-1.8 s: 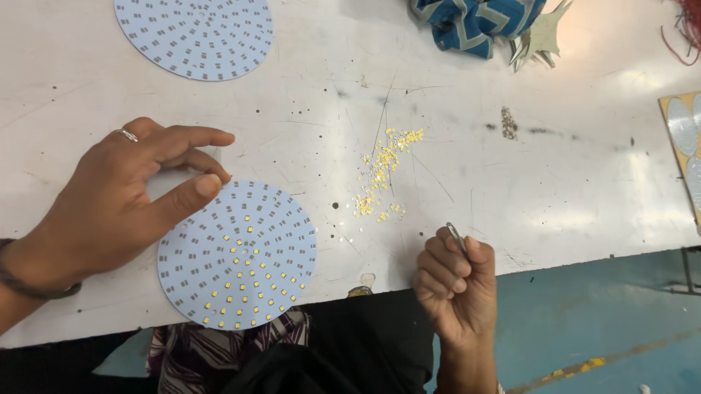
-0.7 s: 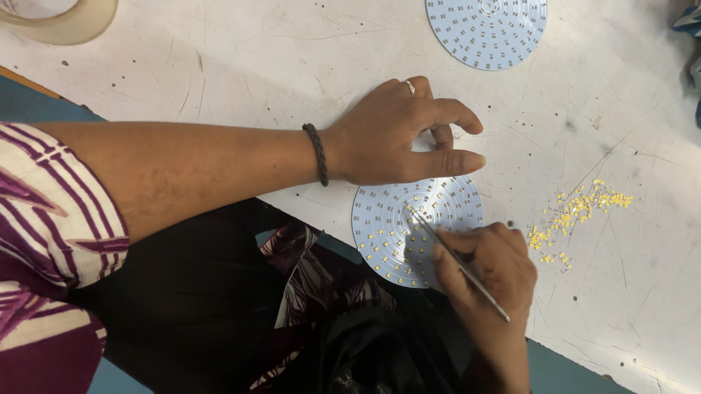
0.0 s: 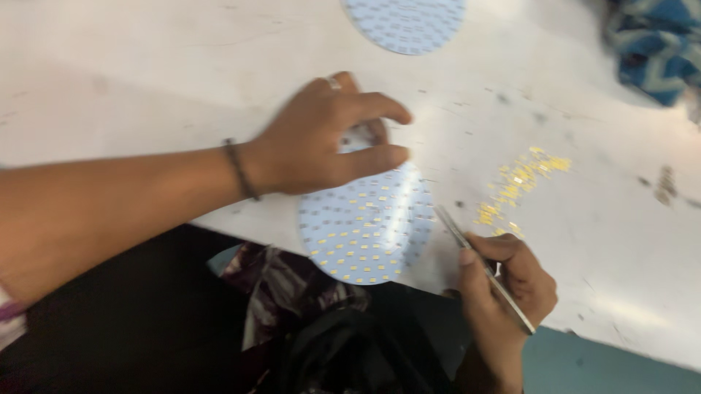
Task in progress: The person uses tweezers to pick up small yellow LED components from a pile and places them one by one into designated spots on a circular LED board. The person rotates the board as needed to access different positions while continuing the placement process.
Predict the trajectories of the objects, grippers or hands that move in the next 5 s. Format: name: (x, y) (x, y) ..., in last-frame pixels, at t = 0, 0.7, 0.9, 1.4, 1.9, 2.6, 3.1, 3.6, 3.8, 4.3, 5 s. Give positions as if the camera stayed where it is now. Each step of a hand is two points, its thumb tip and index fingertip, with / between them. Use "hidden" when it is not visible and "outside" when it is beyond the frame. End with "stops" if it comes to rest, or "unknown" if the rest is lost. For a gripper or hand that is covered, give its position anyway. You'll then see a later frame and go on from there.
metal tweezers: (486, 271) (525, 296) (518, 290) (516, 284) (510, 282) (473, 300) (389, 257) (497, 289) (506, 295) (493, 280) (456, 300)
right hand: (468, 247)/(475, 239) (505, 269)/(513, 265) (499, 267)/(508, 263) (497, 263)/(508, 257) (493, 262)/(504, 256) (452, 267)/(462, 266) (368, 234)/(380, 233) (477, 259)/(488, 259) (492, 268)/(501, 268) (473, 256)/(487, 257) (429, 290)/(439, 276)

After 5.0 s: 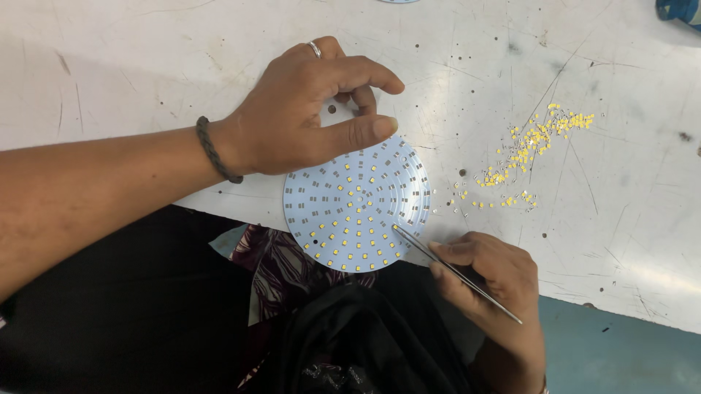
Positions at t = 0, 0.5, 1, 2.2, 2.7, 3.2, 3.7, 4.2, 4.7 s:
metal tweezers: (459, 275) (515, 275) (512, 246) (425, 283) (511, 253) (499, 263) (463, 276) (509, 260) (498, 250)
left hand: (392, 143)/(394, 98) (382, 136)/(388, 92) stops
right hand: (431, 266)/(440, 251) (472, 244)/(481, 237) (491, 226)/(502, 220) (401, 261)/(417, 258) (489, 235)/(499, 227) (471, 248)/(482, 242) (435, 269)/(447, 256) (474, 243)/(484, 237) (473, 233)/(487, 229)

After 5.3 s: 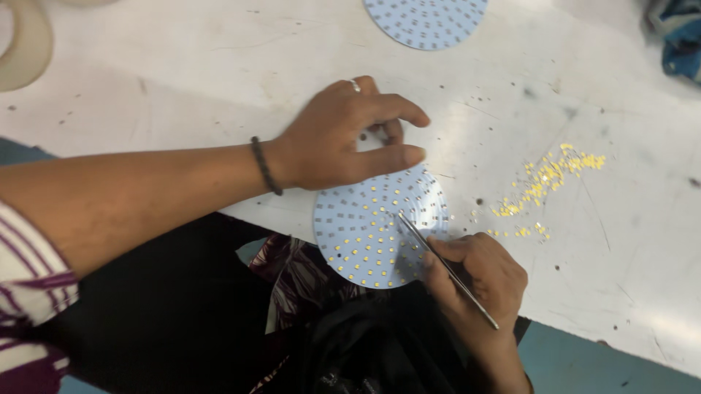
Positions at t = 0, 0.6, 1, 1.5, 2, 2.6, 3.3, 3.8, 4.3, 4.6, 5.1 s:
metal tweezers: (449, 271) (402, 249) (407, 253) (535, 278) (531, 273) (476, 283) (395, 242) (473, 270) (509, 289) (501, 277) (472, 301)
left hand: (417, 165)/(417, 133) (416, 171)/(413, 138) (414, 168)/(413, 134) (415, 166)/(422, 129) (412, 170)/(420, 130) (410, 165)/(415, 132) (411, 172)/(410, 136) (410, 171)/(410, 137) (402, 168)/(410, 132) (403, 171)/(412, 130) (408, 168)/(412, 133)
right hand: (428, 253)/(440, 248) (383, 233)/(393, 227) (392, 238)/(404, 230) (524, 256)/(532, 253) (513, 249)/(526, 249) (456, 255)/(467, 250) (377, 218)/(391, 220) (452, 242)/(462, 236) (491, 262)/(507, 265) (482, 254)/(499, 257) (450, 286)/(461, 277)

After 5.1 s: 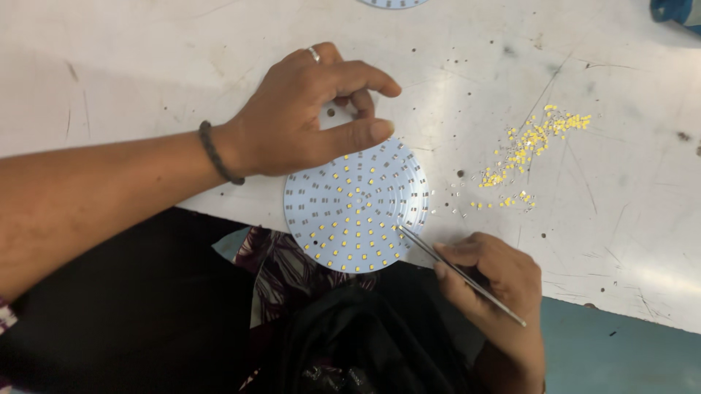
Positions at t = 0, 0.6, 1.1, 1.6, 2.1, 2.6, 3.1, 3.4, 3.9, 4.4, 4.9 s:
metal tweezers: (462, 276) (441, 253) (540, 262) (523, 255) (470, 292) (466, 295) (532, 275) (535, 269) (530, 264) (531, 268) (528, 262)
right hand: (440, 262)/(450, 252) (410, 245)/(417, 230) (516, 238)/(521, 233) (501, 240)/(510, 234) (442, 277)/(458, 272) (439, 279)/(454, 273) (506, 247)/(514, 247) (515, 243)/(524, 240) (511, 242)/(522, 237) (510, 243)/(521, 242) (507, 242)/(519, 234)

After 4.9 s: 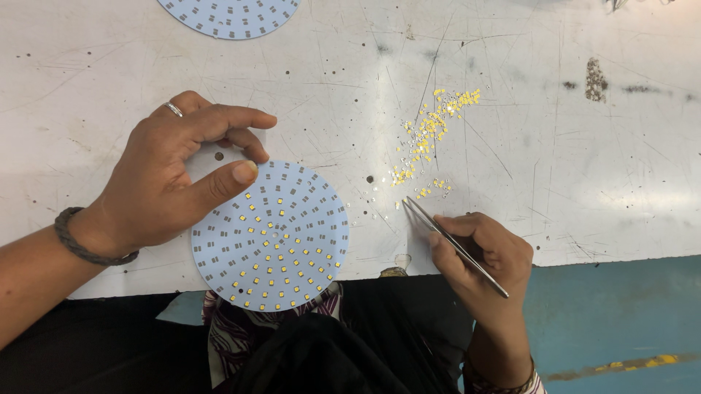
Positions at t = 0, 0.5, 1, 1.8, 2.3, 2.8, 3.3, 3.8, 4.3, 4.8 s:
metal tweezers: (457, 247) (456, 250) (452, 258) (407, 272) (454, 240) (457, 241) (456, 240) (449, 243) (397, 275) (404, 275)
right hand: (434, 233)/(443, 222) (434, 237)/(442, 228) (425, 245)/(434, 238) (379, 277)/(385, 260) (431, 233)/(436, 224) (434, 229)/(439, 222) (428, 228)/(437, 220) (426, 230)/(435, 223) (371, 273)/(379, 259) (382, 268)/(390, 257)

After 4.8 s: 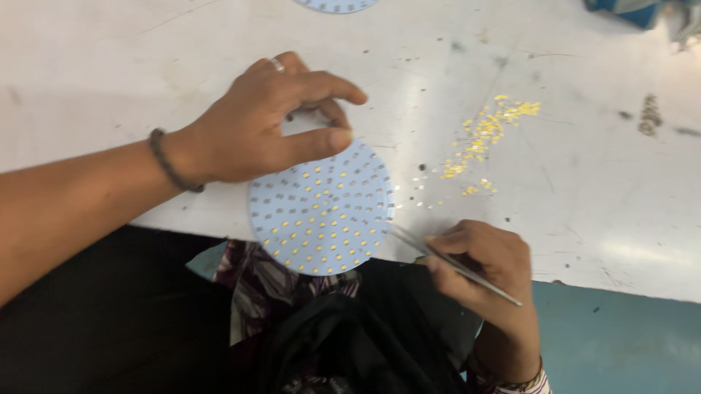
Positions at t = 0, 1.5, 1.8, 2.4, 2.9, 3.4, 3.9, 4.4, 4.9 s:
metal tweezers: (455, 265) (431, 259) (518, 244) (518, 239) (512, 240) (423, 258) (441, 261) (521, 243) (529, 250)
left hand: (348, 153)/(359, 106) (353, 152)/(361, 108) (353, 149)/(366, 103) (353, 147)/(370, 100) (354, 146)/(368, 101) (361, 150)/(368, 107) (355, 149)/(363, 106) (322, 119)/(326, 83) (291, 139)/(303, 93)
right hand: (433, 254)/(442, 245) (403, 252)/(414, 241) (489, 229)/(494, 222) (496, 225)/(505, 218) (489, 225)/(499, 218) (397, 247)/(406, 237) (415, 244)/(425, 235) (510, 221)/(520, 217) (509, 230)/(519, 225)

